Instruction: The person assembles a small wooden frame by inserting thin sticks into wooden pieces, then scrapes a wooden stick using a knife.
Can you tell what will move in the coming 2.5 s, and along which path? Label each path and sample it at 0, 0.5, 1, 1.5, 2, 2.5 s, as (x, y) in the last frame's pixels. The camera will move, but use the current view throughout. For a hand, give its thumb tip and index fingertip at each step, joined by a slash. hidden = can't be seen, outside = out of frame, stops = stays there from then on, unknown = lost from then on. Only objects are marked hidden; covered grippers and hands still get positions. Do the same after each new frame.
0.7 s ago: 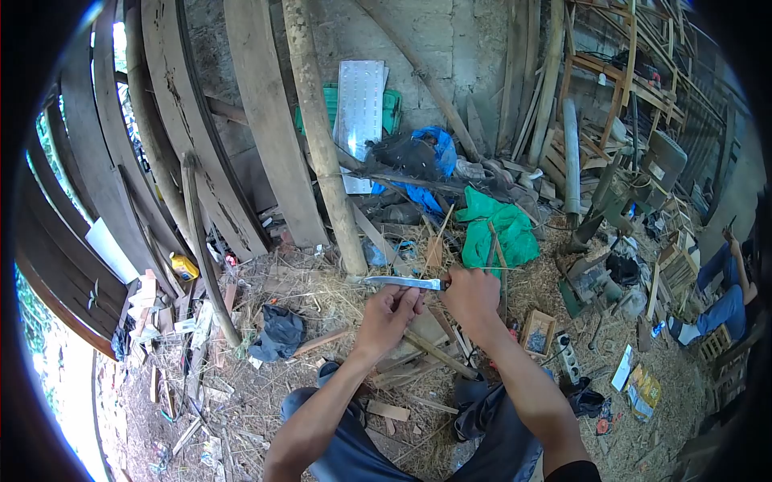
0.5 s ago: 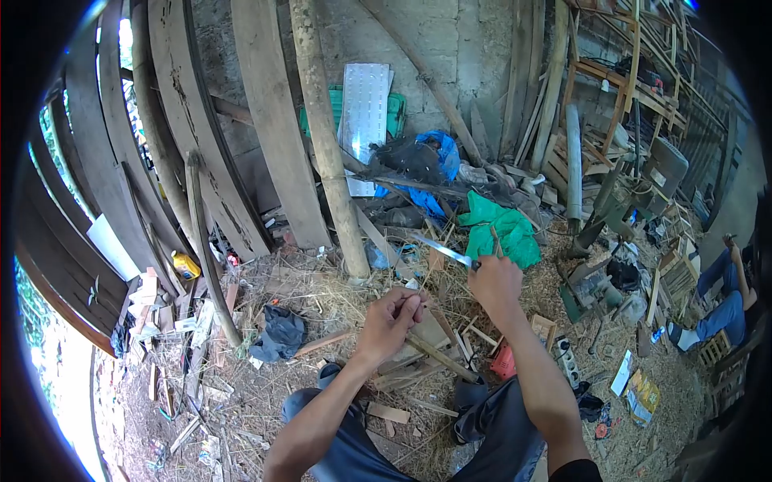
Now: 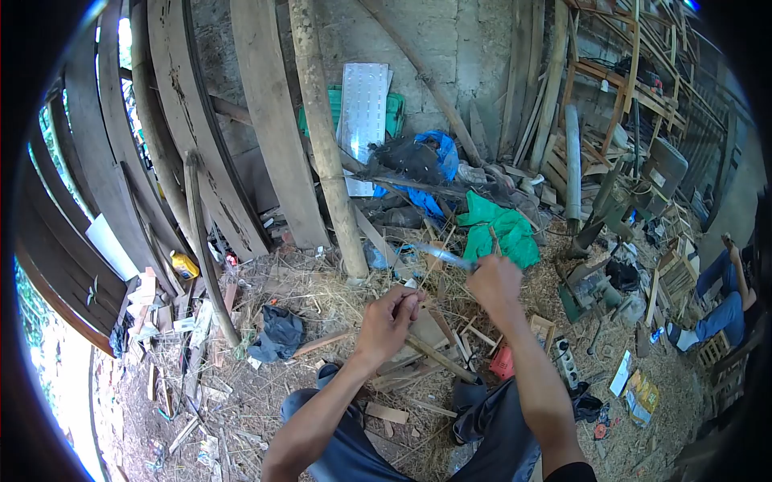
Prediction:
knife with shiny steel blade: (451, 258) (429, 281) (493, 240) (429, 281) (463, 260) (451, 260)
left hand: (414, 300)/(419, 298) (408, 293)/(416, 298) (403, 297)/(412, 305) (415, 296)/(421, 306) (404, 298)/(413, 308) (417, 303)/(422, 316)
right hand: (476, 271)/(481, 270) (450, 285)/(454, 283) (501, 259)/(507, 262) (451, 284)/(454, 279) (475, 269)/(481, 269) (472, 274)/(474, 271)

